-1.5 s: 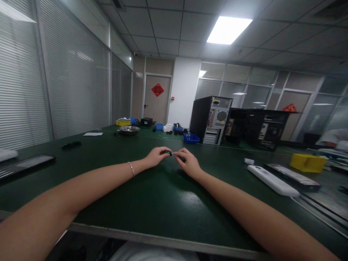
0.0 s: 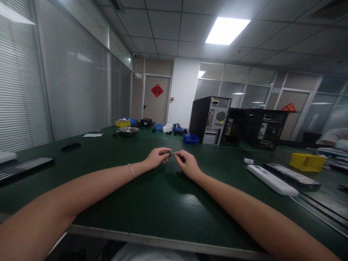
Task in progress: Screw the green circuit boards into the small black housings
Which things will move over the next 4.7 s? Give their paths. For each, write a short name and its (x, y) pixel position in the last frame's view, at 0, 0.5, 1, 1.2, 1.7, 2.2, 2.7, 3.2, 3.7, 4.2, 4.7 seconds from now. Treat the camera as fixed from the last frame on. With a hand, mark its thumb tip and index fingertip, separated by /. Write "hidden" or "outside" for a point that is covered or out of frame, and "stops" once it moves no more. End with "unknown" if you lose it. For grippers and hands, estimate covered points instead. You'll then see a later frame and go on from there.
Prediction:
small black housing: (169, 153) (171, 155) (168, 151) (167, 151) (169, 155) (170, 155) (168, 156) (166, 158) (164, 160) (164, 160) (167, 162)
left hand: (171, 154)/(173, 152) (173, 155)/(176, 152) (170, 154)/(171, 152) (169, 153)/(170, 152) (171, 157)/(171, 155) (171, 157)/(172, 156) (173, 166)/(174, 165) (175, 171)/(172, 165) (169, 165)/(171, 161) (170, 164)/(173, 159) (173, 166)/(177, 160)
right hand: (174, 157)/(173, 156) (175, 156)/(174, 154) (175, 157)/(174, 155) (175, 158)/(174, 156) (175, 160)/(174, 158) (175, 159)/(174, 158) (176, 158)/(175, 157) (176, 159)/(175, 158) (176, 167)/(174, 164) (176, 164)/(175, 161) (174, 162)/(174, 160)

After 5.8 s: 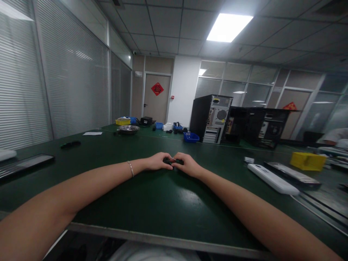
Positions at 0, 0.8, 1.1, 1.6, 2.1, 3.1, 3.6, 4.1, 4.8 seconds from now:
dark green screwdriver: (179, 161) (185, 155) (184, 156) (184, 155) (188, 151) (184, 149) (185, 149) (185, 149) (182, 146)
small black housing: (167, 161) (170, 165) (170, 165) (170, 163) (171, 160) (172, 156) (172, 154) (170, 155) (169, 155)
left hand: (173, 167)/(175, 163) (171, 165)/(173, 165) (172, 166)/(171, 165) (163, 161)/(173, 157) (165, 158)/(172, 161) unknown
right hand: (172, 165)/(171, 162) (178, 156)/(177, 154) (177, 157)/(176, 155) (177, 156)/(177, 155) (181, 151)/(180, 151) (178, 148)/(176, 148) (178, 148)/(176, 148) (179, 148)/(177, 149) (180, 149)/(176, 141)

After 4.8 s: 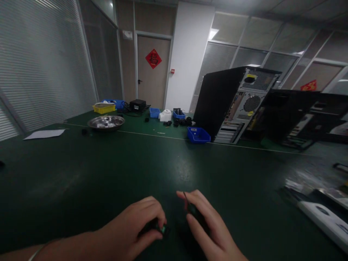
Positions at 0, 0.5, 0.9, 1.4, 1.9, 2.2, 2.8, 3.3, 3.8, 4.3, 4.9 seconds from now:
dark green screwdriver: (195, 213) (188, 232) (188, 231) (188, 230) (187, 232) (185, 233) (182, 234) (183, 233) (183, 237) (184, 232) (183, 236)
small black housing: (162, 230) (153, 218) (153, 211) (154, 209) (153, 211) (154, 214) (151, 217) (154, 215) (154, 219) (159, 206) (157, 215)
small green circuit board: (163, 229) (157, 219) (156, 212) (157, 210) (156, 213) (156, 216) (154, 218) (156, 216) (156, 220) (160, 204) (161, 218)
left hand: (157, 234)/(163, 231) (155, 229)/(165, 221) (158, 220)/(167, 212) (159, 223)/(165, 209) (160, 224)/(164, 212) (160, 227)/(164, 213) (157, 228)/(163, 217) (160, 232)/(162, 215) (162, 236)/(165, 219) (159, 208)/(168, 199) (160, 231)/(168, 219)
right hand: (190, 215)/(180, 194) (184, 233)/(167, 217) unknown

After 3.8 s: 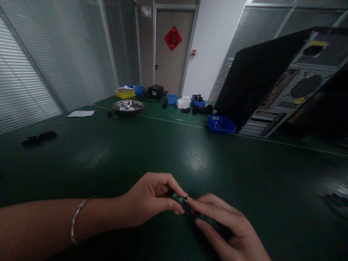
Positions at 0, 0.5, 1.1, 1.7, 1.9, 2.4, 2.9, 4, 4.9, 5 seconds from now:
dark green screwdriver: (207, 220) (207, 215) (208, 219) (209, 214) (208, 216) (208, 216) (210, 217) (206, 221) (217, 211) (221, 211)
small black housing: (177, 197) (181, 187) (179, 194) (179, 195) (179, 194) (180, 194) (183, 196) (177, 233) (186, 207) (188, 209)
small green circuit board: (178, 199) (183, 185) (183, 197) (182, 195) (182, 196) (182, 196) (184, 197) (185, 234) (196, 209) (198, 209)
left hand: (184, 214)/(187, 199) (181, 188)/(190, 182) (182, 208)/(190, 199) (182, 202)/(192, 193) (182, 202)/(191, 193) (183, 201)/(191, 193) (183, 200)/(190, 193) outside/(185, 232) (188, 233)/(194, 202) (190, 238)/(193, 203)
right hand: (200, 219)/(182, 201) (203, 220)/(191, 197) (203, 223)/(190, 202) (203, 217)/(189, 200) (203, 218)/(189, 202) (202, 220)/(188, 202) (204, 219)/(190, 201) (201, 230)/(194, 220) (200, 219)/(203, 208) (201, 217)/(206, 206)

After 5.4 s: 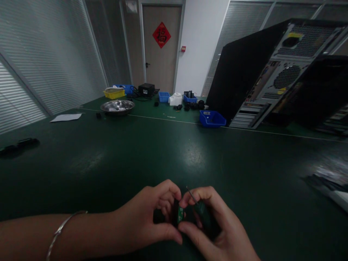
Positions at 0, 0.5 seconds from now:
dark green screwdriver: (201, 209) (200, 218)
right hand: (186, 223)/(189, 207) (189, 224)/(186, 214)

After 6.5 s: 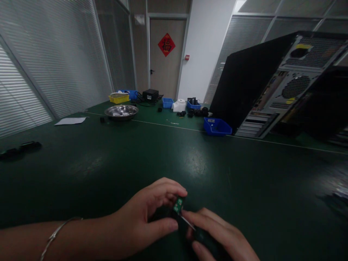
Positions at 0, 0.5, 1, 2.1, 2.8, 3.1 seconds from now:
dark green screwdriver: hidden (204, 231) (203, 234) (208, 225) (209, 222) (204, 238)
small black housing: (176, 208) (170, 203) (171, 207) (173, 204) (180, 253) (173, 249)
small green circuit board: (178, 205) (172, 204) (174, 208) (175, 206) (186, 259) outside
left hand: (177, 227)/(189, 199) (178, 218)/(185, 205) (178, 221)/(186, 208) (177, 212)/(185, 209) outside outside/(182, 252)

